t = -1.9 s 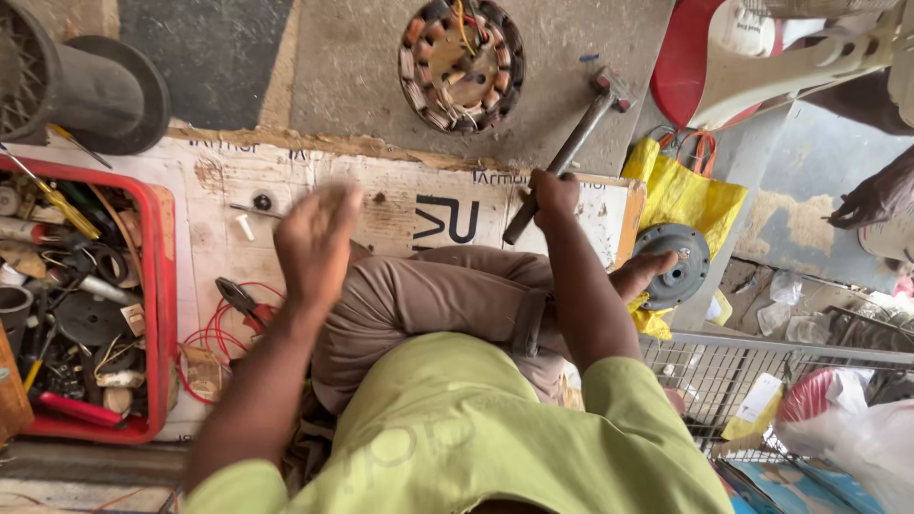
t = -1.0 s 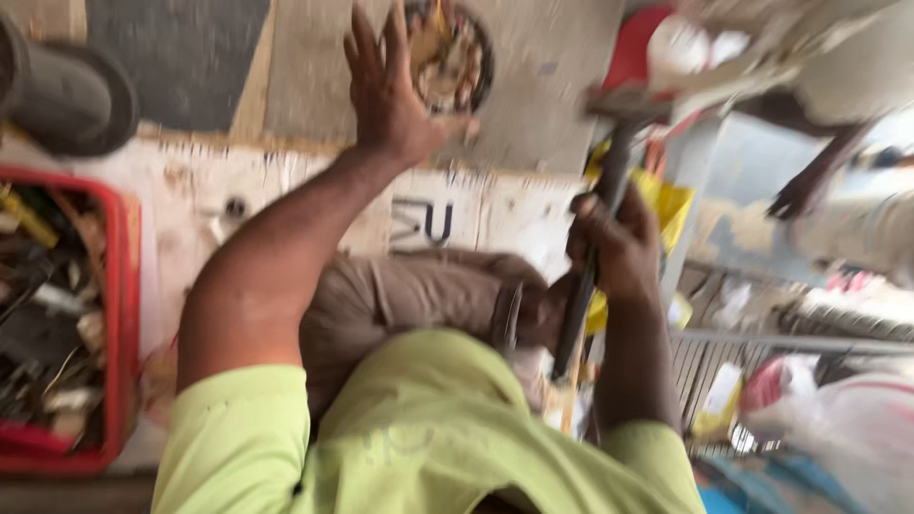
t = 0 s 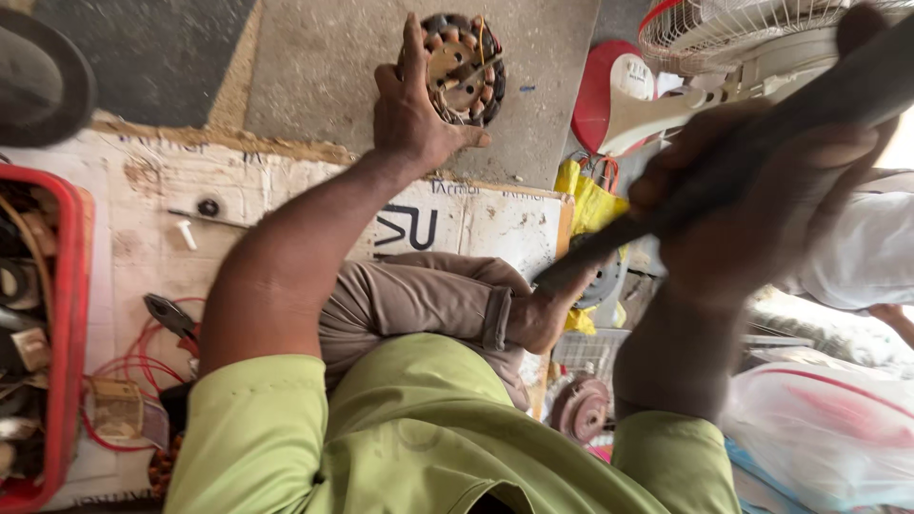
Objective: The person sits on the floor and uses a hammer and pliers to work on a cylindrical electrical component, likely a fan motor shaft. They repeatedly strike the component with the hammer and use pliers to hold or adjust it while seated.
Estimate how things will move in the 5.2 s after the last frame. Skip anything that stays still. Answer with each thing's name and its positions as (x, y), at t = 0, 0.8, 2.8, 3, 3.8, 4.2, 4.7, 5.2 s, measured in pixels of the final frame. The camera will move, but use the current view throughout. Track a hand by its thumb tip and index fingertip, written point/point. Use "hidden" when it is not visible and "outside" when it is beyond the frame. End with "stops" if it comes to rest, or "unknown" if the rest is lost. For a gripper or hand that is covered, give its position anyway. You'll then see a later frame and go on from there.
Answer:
metal-handled hammer: (771, 136) (541, 156) hidden (564, 151) (737, 238) (537, 155) (573, 168) (572, 152)
round fan motor stator: (457, 71) (463, 61) (486, 69) (479, 64) (472, 66) (468, 63) stops
left hand: (484, 144)/(410, 19) (487, 125)/(413, 8) (505, 132)/(430, 29) (506, 128)/(425, 10) (496, 131)/(417, 17) (497, 124)/(418, 13) (491, 124)/(411, 14) (488, 124)/(408, 16)
right hand: (750, 140)/(691, 137) (547, 153)/(555, 143) (856, 233)/(813, 201) (625, 137)/(605, 137) (747, 201)/(731, 195) (563, 172)/(550, 191) (598, 156)/(565, 168) (583, 152)/(557, 158)

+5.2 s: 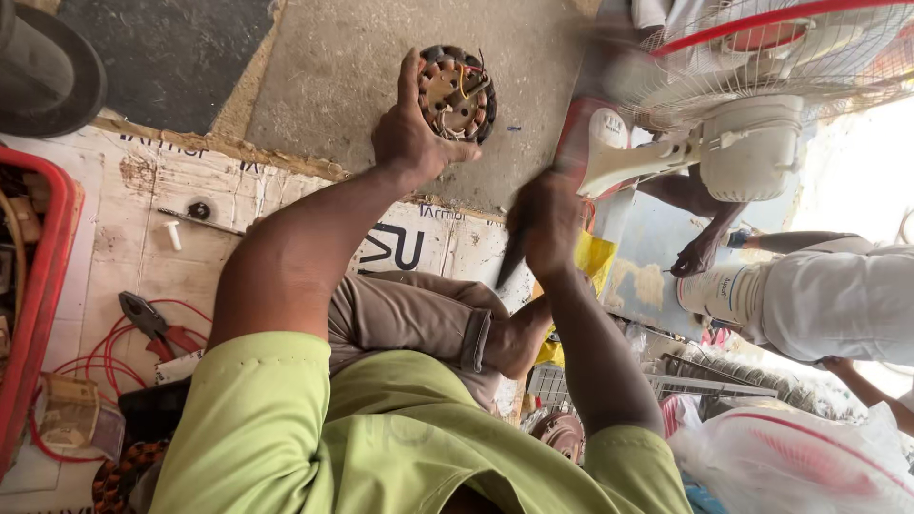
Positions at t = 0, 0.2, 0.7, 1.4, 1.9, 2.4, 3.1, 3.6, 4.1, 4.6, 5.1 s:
metal-handled hammer: (554, 171) (508, 190) (543, 256) (465, 273) (463, 275) (459, 267) stops
round fan motor stator: (451, 97) (449, 93) (433, 103) (420, 120) (386, 160) (407, 268) hidden hidden hidden hidden hidden
flanged metal pipe: hidden hidden hidden hidden (425, 103) (425, 103) (425, 103) (431, 127) (439, 180) (474, 176) (483, 127)
left hand: (474, 152)/(407, 51) (476, 154)/(411, 51) (442, 123)/(378, 87) (373, 148)/(408, 147) (345, 178)/(369, 176) (391, 224)/(378, 234) (311, 137)/(312, 150) (334, 160)/(352, 173) (382, 170)/(405, 178) (361, 191)/(356, 174) (343, 205)/(346, 195)
right hand: (561, 178)/(538, 184) (511, 193)/(497, 213) (511, 268)/(512, 262) (446, 267)/(451, 255) (451, 256)/(454, 256) (458, 227)/(456, 234) (441, 87)/(499, 36) (443, 129)/(446, 101) (455, 178)/(460, 148) (528, 181)/(547, 150) (490, 112)/(512, 102)

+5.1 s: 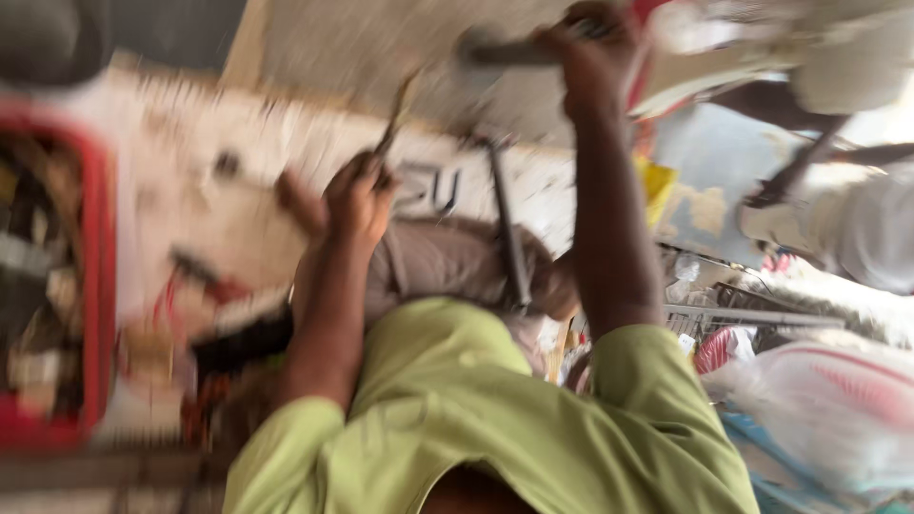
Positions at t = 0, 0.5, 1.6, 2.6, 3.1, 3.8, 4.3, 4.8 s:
metal motor shaft: (391, 131) (396, 124) (452, 172) (437, 182) (425, 179) (425, 165) (414, 170) (428, 188)
flanged metal pipe: (526, 50) hidden hidden (460, 89) stops
short yellow wire: hidden hidden hidden hidden (462, 136) (440, 168) hidden hidden
left hand: (376, 152)/(378, 141) (381, 155)/(384, 142) (405, 189)/(423, 186) (392, 193)/(415, 193) (404, 182)/(413, 180) (414, 172)/(431, 183) (407, 184)/(420, 195) (429, 201)/(443, 206)

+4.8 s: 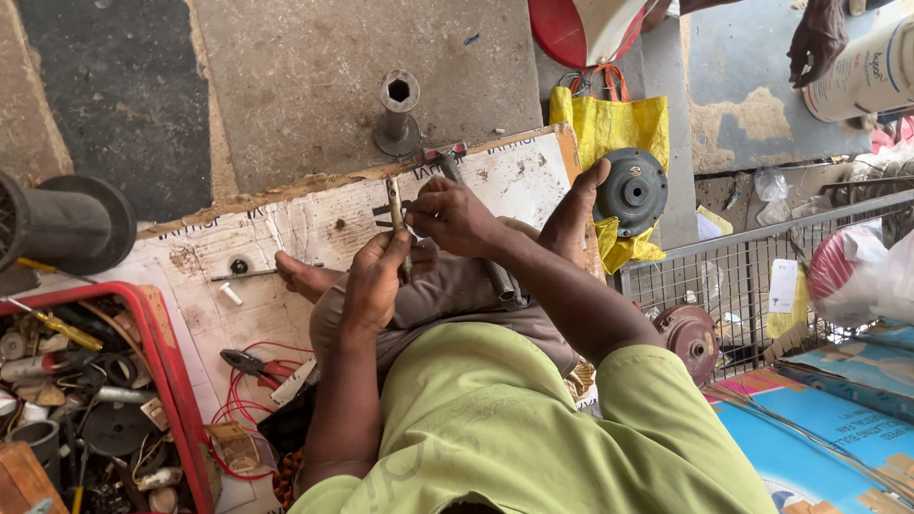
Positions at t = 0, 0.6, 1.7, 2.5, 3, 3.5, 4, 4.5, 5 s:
metal motor shaft: (397, 221) (402, 208) (360, 230) (409, 232) (406, 233) (352, 255) (361, 235) (372, 219) (361, 215)
short yellow wire: hidden hidden hidden (462, 173) (469, 132) (475, 114) (479, 99) stops
left hand: (401, 233)/(419, 232) (387, 224)/(409, 239) (339, 246)/(371, 253) (381, 244)/(412, 263) (382, 249)/(411, 267) (332, 278)/(366, 283) (351, 255)/(384, 252) (372, 242)/(391, 232) (353, 240)/(378, 231)
right hand: (411, 220)/(411, 214) (428, 185)/(426, 185) unknown

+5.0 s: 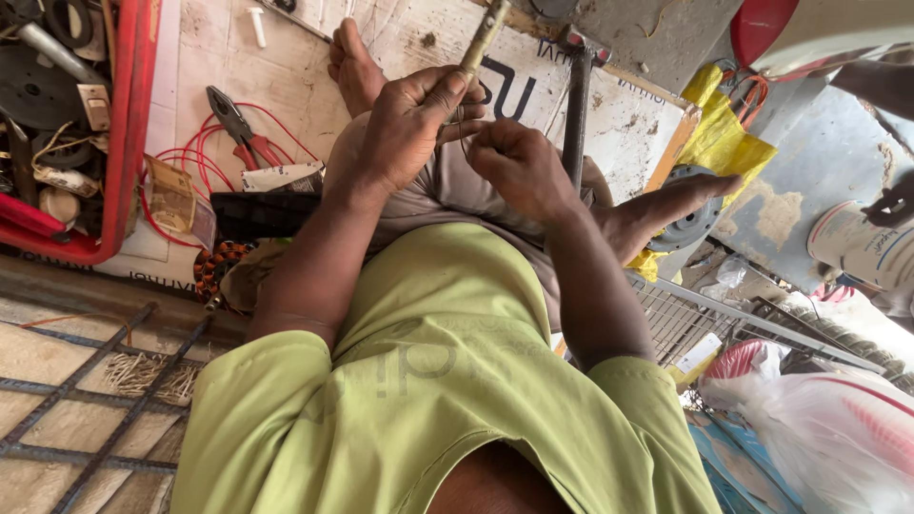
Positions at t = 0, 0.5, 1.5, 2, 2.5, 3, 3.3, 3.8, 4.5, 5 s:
metal motor shaft: (477, 50) (424, 38) (407, 35) (411, 33) (570, 91) (588, 54) (517, 67) (577, 77) (686, 49) (624, 38)
left hand: (451, 72)/(476, 82) (414, 38)/(443, 33) (401, 19)/(393, 21) (406, 21)/(397, 14) (559, 136)/(540, 117) (548, 80)/(543, 124) (514, 146)/(541, 144) (442, 107)/(459, 113) (395, 110)/(407, 90) (425, 102)/(438, 88)
right hand: (482, 162)/(476, 162) (554, 106)/(556, 74) (587, 135)/(582, 123) (591, 136)/(587, 125) (590, 111)/(573, 89) (569, 80)/(574, 53) (521, 83)/(524, 52) (607, 72)/(595, 61) (719, 71)/(707, 53) (652, 75)/(646, 62)

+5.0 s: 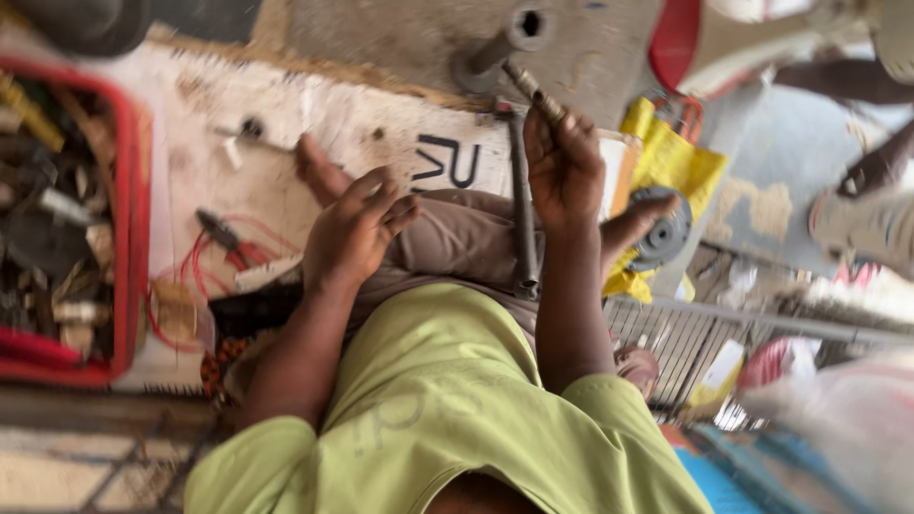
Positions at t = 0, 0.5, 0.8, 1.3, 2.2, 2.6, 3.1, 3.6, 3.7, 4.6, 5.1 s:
metal motor shaft: (540, 97) (327, 173) (281, 212) (213, 268) (237, 210) (256, 217) (200, 223) (432, 132) (471, 134) outside (461, 2)
red-handled pliers: (231, 243) (231, 243) (231, 243) (231, 243) (240, 220) (246, 211) (208, 220) (463, 139) (481, 154) (627, 151) (614, 181)
left hand: (382, 184)/(395, 169) (333, 154)/(327, 144) (296, 194)/(301, 199) (242, 247)/(237, 247) (260, 223)/(238, 214) (275, 215)/(276, 220) (254, 212)/(237, 228) (470, 173)/(454, 156) (493, 174)/(480, 160) outside/(535, 2) outside
right hand: (573, 121)/(564, 113) (547, 164)/(535, 142) (721, 207)/(732, 198) (554, 326)/(557, 324) (624, 190)/(629, 183) (665, 204)/(668, 197) (741, 168)/(748, 145) (501, 121)/(467, 115) (512, 141)/(478, 130) (629, 138)/(623, 127) (641, 141)/(635, 151)

